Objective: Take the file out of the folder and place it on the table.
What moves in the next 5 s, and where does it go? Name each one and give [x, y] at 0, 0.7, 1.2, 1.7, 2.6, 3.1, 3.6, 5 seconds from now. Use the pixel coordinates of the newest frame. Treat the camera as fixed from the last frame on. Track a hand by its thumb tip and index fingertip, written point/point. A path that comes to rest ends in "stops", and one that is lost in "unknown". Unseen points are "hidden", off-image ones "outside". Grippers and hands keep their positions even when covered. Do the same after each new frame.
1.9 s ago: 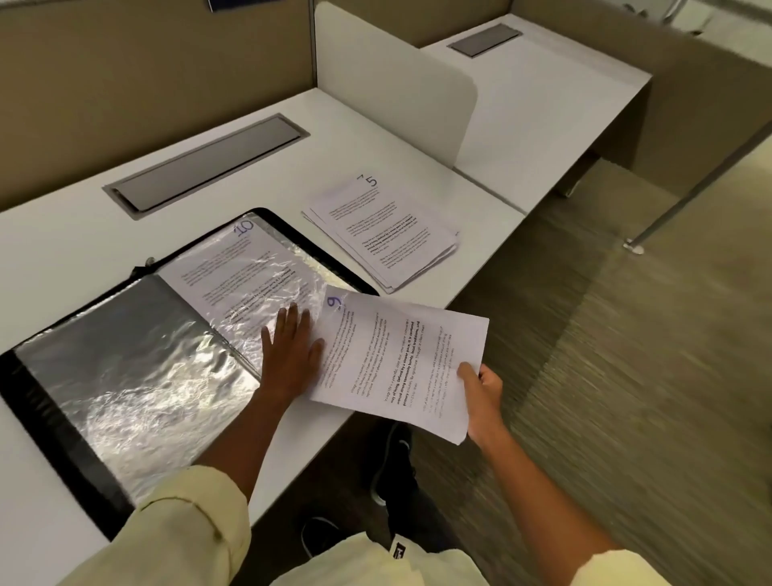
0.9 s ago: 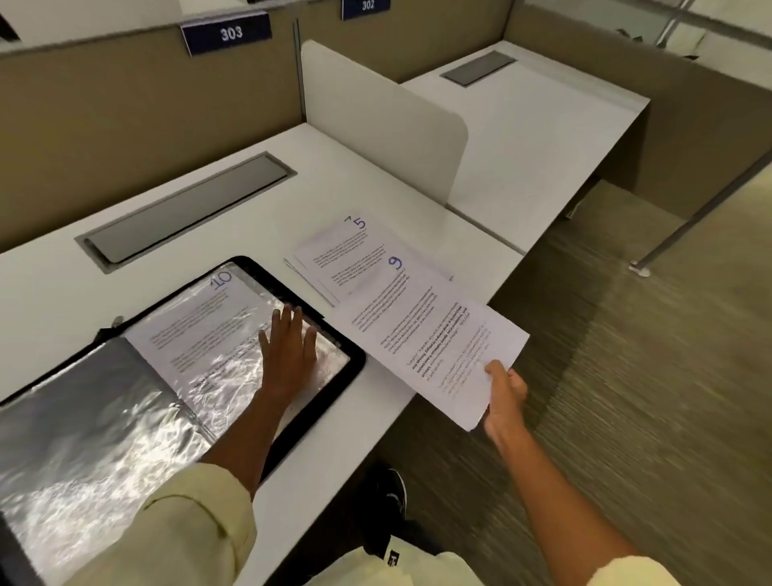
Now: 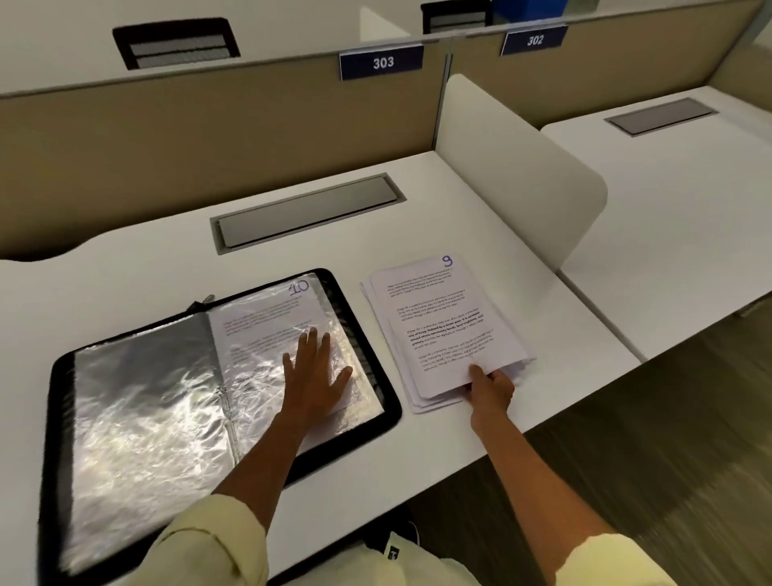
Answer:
printed sheet numbered 10: [275, 353] [275, 353] [275, 353] [275, 353] [275, 353] [275, 353] [275, 353] [245, 359]
left hand: [350, 369]/[324, 335] [345, 382]/[312, 356] [256, 376]/[264, 365] [126, 415]/[165, 406] [70, 487]/[50, 468] [169, 462]/[171, 447] [249, 456]/[247, 415] [266, 445]/[248, 446]
right hand: [468, 369]/[472, 364] [427, 387]/[413, 400] [347, 403]/[341, 403] [237, 438]/[239, 423] [177, 485]/[174, 479] [227, 453]/[222, 444] [325, 432]/[350, 399] [252, 427]/[286, 407]

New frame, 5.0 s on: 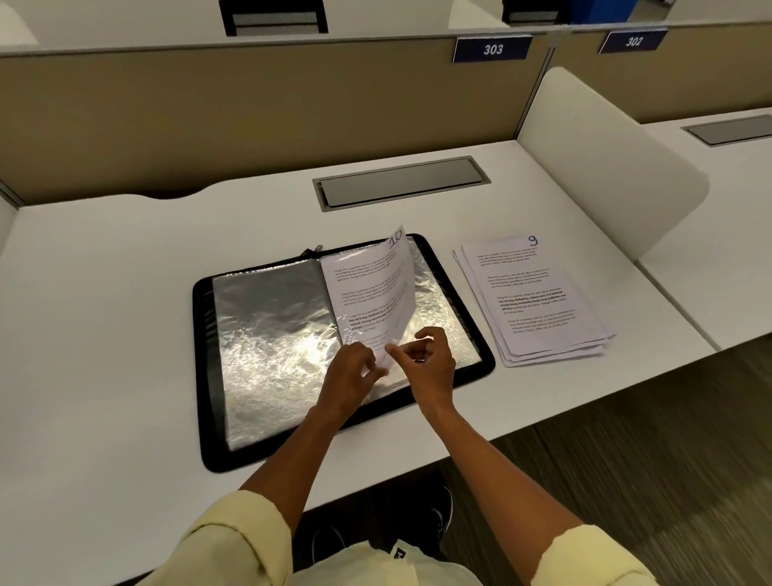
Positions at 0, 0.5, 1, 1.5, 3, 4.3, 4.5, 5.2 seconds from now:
printed sheet numbered 10: [372, 296] [381, 301] [385, 301] [383, 301] [382, 301] [395, 331] [397, 341] [427, 399]
left hand: [385, 371]/[372, 370] [395, 368]/[385, 367] [398, 362]/[391, 363] [397, 365]/[391, 364] [376, 377]/[372, 342] [372, 376]/[375, 349] [375, 385]/[376, 359] [394, 429]/[386, 396]
right hand: [386, 349]/[413, 338] [419, 363]/[423, 359] [423, 363]/[418, 365] [417, 367]/[425, 355] [432, 351]/[438, 336] [423, 383]/[447, 385] [419, 402]/[426, 404] [463, 472]/[466, 466]

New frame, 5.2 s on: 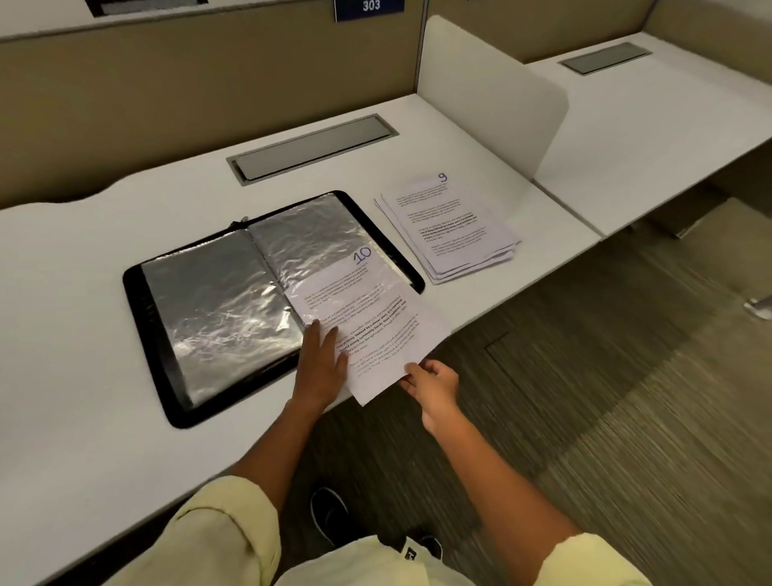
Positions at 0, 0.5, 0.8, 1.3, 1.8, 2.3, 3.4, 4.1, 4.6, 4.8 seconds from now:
printed sheet numbered 10: [365, 319] [416, 363] [473, 381] [494, 343] [472, 270] [450, 233] [451, 219] [450, 219] [447, 223] [446, 227]
left hand: [343, 352]/[332, 328] [384, 387]/[362, 388] [434, 392]/[425, 379] [460, 348]/[452, 340] [438, 271]/[438, 269] [414, 234]/[415, 238] [422, 209]/[402, 211] [414, 216]/[403, 218] [421, 218]/[404, 225] [421, 221]/[403, 232]
right hand: [407, 368]/[409, 363] [471, 408]/[471, 401] [523, 426]/[522, 419] [550, 393]/[552, 387] [518, 307]/[524, 301] [500, 261]/[507, 256] [473, 202]/[482, 202] [469, 204]/[480, 199] [467, 203]/[473, 207] [469, 214]/[470, 207]

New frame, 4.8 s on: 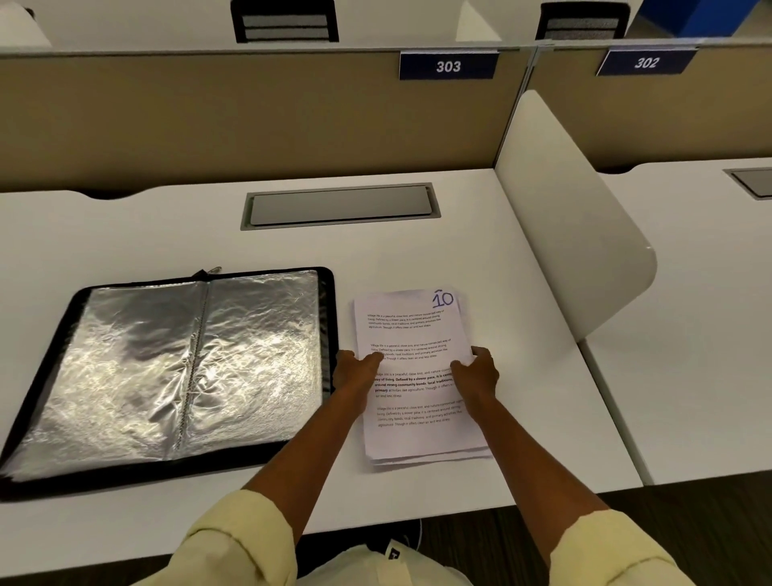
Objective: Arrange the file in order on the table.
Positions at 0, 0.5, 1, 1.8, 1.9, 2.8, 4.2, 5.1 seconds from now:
printed sheet numbered 10: [417, 370] [408, 337] [415, 276] [425, 308] [424, 307] [414, 293] [266, 340] [451, 350]
stack of printed sheets: [417, 375] [410, 339] [418, 276] [425, 306] [424, 304] [414, 293] [268, 343] [451, 353]
left hand: [379, 355]/[360, 356] [381, 327]/[353, 317] [359, 262]/[357, 268] [375, 248]/[366, 257] [370, 244]/[367, 258] [370, 319]/[362, 310] [215, 358]/[212, 360] [146, 382]/[138, 378]
right hand: [457, 364]/[468, 352] [456, 330]/[458, 320] [465, 282]/[472, 280] [491, 265]/[483, 266] [496, 255]/[490, 260] [469, 298]/[481, 288] [321, 352]/[320, 343] [326, 353]/[340, 345]

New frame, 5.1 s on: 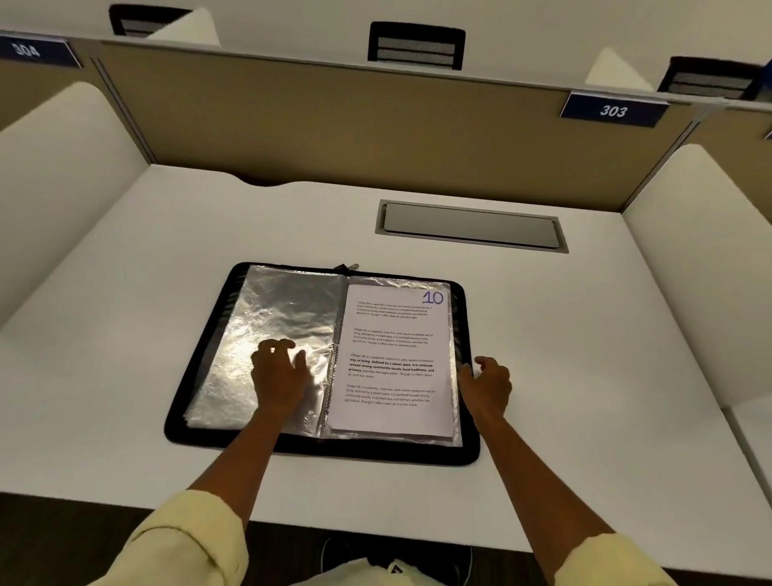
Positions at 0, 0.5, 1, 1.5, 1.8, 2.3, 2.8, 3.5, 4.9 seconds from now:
printed sheet numbered 10: [393, 358] [393, 358] [393, 358] [393, 358] [393, 358] [393, 358] [393, 358] [393, 358] [698, 455]
black folder with plastic sleeves: [332, 359] [334, 360] [344, 361] [403, 372] [449, 382] [535, 409] [579, 435] [594, 440] [591, 439]
left hand: [300, 359]/[292, 354] [242, 371]/[213, 367] [244, 363]/[208, 365] [304, 352]/[275, 358] [348, 354]/[319, 366] [423, 388]/[395, 400] [461, 424]/[433, 433] [468, 435]/[446, 438] [620, 458]/[606, 454]
right hand: [468, 366]/[477, 361] [457, 364]/[474, 362] [486, 379]/[477, 381] [556, 416]/[546, 421] [604, 428]/[598, 431] [690, 444]/[680, 447] [742, 475]/[729, 473] [754, 471]/[752, 466] [739, 468]/[737, 460]

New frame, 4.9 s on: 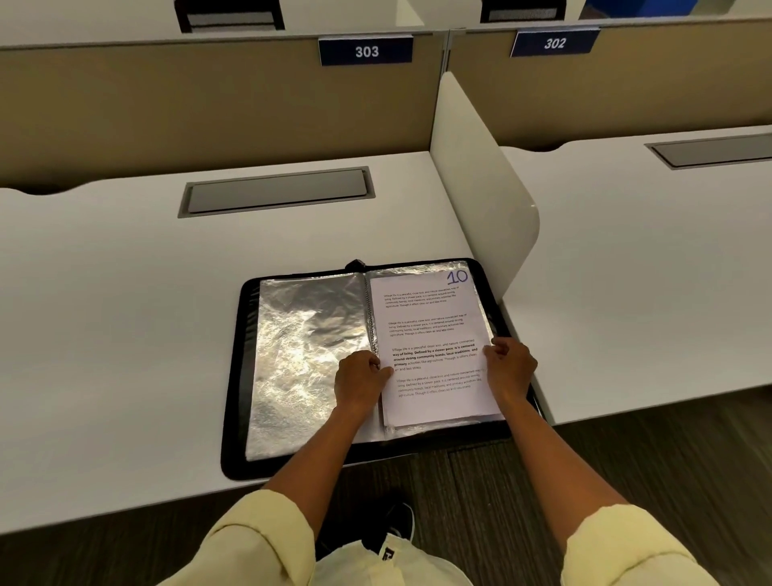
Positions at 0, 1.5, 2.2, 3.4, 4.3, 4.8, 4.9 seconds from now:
printed sheet numbered 10: [433, 346] [388, 297] [268, 312] [166, 371] [171, 378] stops
left hand: [389, 368]/[379, 368] [340, 320]/[338, 324] [204, 335]/[208, 343] [105, 392]/[101, 393] [130, 414]/[121, 378] [129, 398]/[127, 357] [139, 395]/[142, 351]
right hand: [490, 348]/[493, 343] [442, 309]/[441, 305] [324, 320]/[326, 314] [219, 374]/[226, 367] [191, 395]/[212, 366] [194, 377]/[213, 339] [204, 375]/[225, 336]

